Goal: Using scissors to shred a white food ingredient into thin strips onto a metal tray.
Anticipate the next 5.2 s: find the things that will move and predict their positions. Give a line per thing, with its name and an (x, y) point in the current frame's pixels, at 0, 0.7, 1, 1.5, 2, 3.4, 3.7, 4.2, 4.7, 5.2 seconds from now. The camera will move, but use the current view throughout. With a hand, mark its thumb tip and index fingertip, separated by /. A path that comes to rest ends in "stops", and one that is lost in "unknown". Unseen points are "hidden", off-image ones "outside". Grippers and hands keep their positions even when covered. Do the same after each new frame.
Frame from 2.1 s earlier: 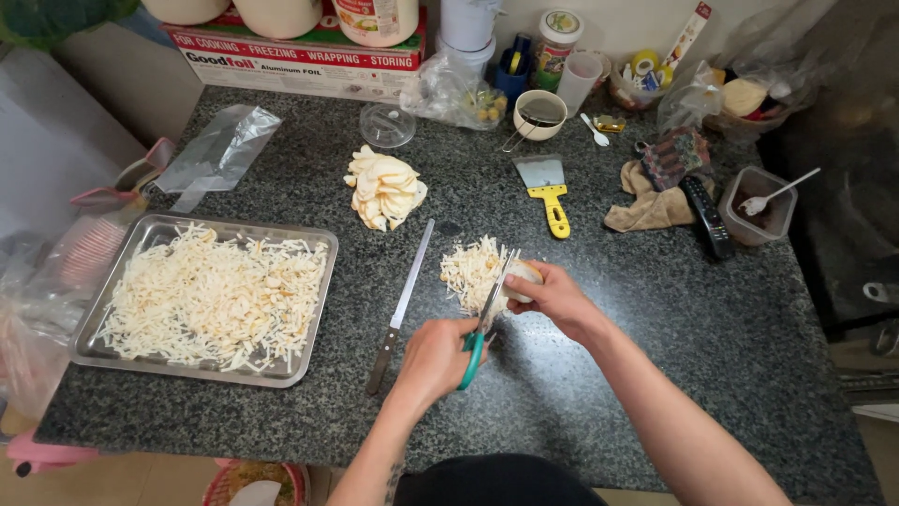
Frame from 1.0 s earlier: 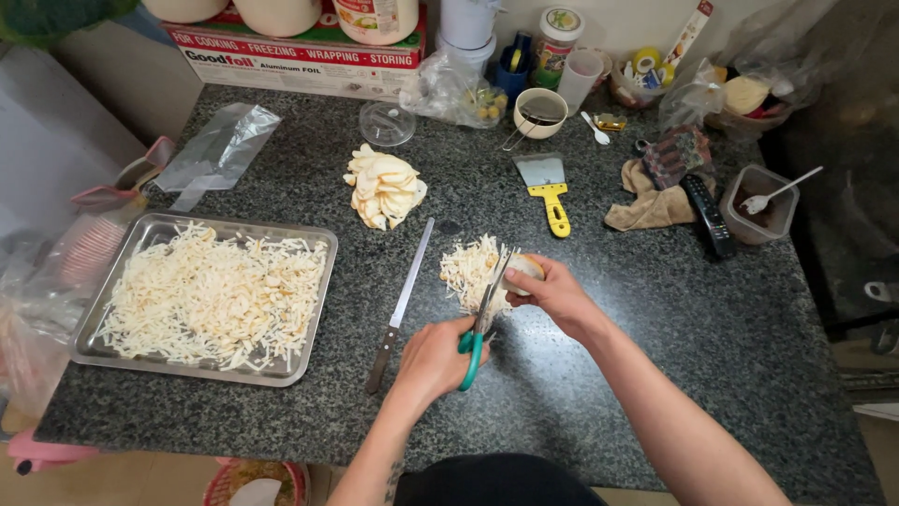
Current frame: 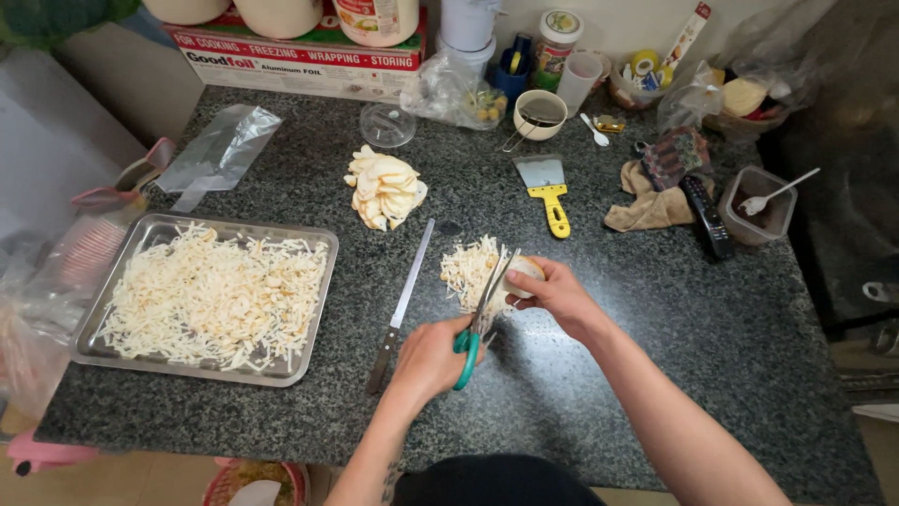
left hand: (483, 352)/(478, 329) (483, 353)/(480, 343) (483, 353)/(481, 345) (485, 354)/(484, 348) (484, 354)/(479, 334) (484, 354)/(478, 327) (482, 357)/(482, 340) (483, 352)/(483, 332) (482, 352)/(479, 331) (479, 353)/(481, 340)

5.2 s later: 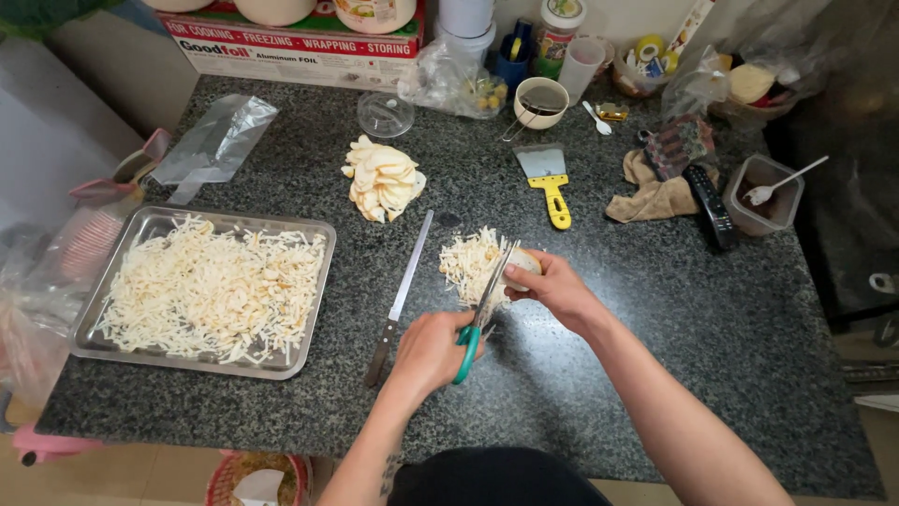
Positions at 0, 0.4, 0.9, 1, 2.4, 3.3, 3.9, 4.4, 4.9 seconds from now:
small stack of white food slices: (521, 267) (519, 263) (531, 252) (532, 253) (521, 271) (520, 264) stops
left hand: (479, 345)/(481, 332) (480, 342)/(484, 325) (476, 336)/(472, 314) (477, 336)/(469, 311) (480, 346)/(483, 333) (480, 343)/(476, 327) (474, 346)/(481, 328) (477, 344)/(473, 325) (478, 342)/(475, 335)
right hand: (502, 270)/(503, 264) (506, 263)/(509, 264) (517, 252)/(521, 248) (516, 254)/(521, 249) (504, 273)/(506, 272) (503, 269)/(505, 266) (508, 270)/(501, 271) stops

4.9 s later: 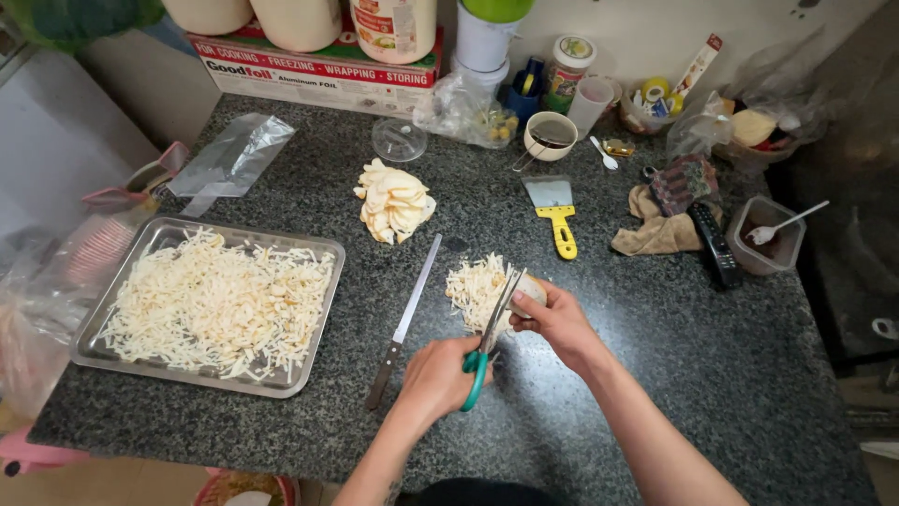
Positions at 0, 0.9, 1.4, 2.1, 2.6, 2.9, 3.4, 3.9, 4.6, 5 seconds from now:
left hand: (484, 374)/(480, 366) (486, 371)/(481, 346) (489, 374)/(486, 370) (487, 370)/(485, 356) (489, 373)/(485, 373) (489, 373)/(488, 372) (486, 369)/(482, 353) (488, 374)/(487, 363) (488, 371)/(481, 342) (490, 374)/(485, 360)

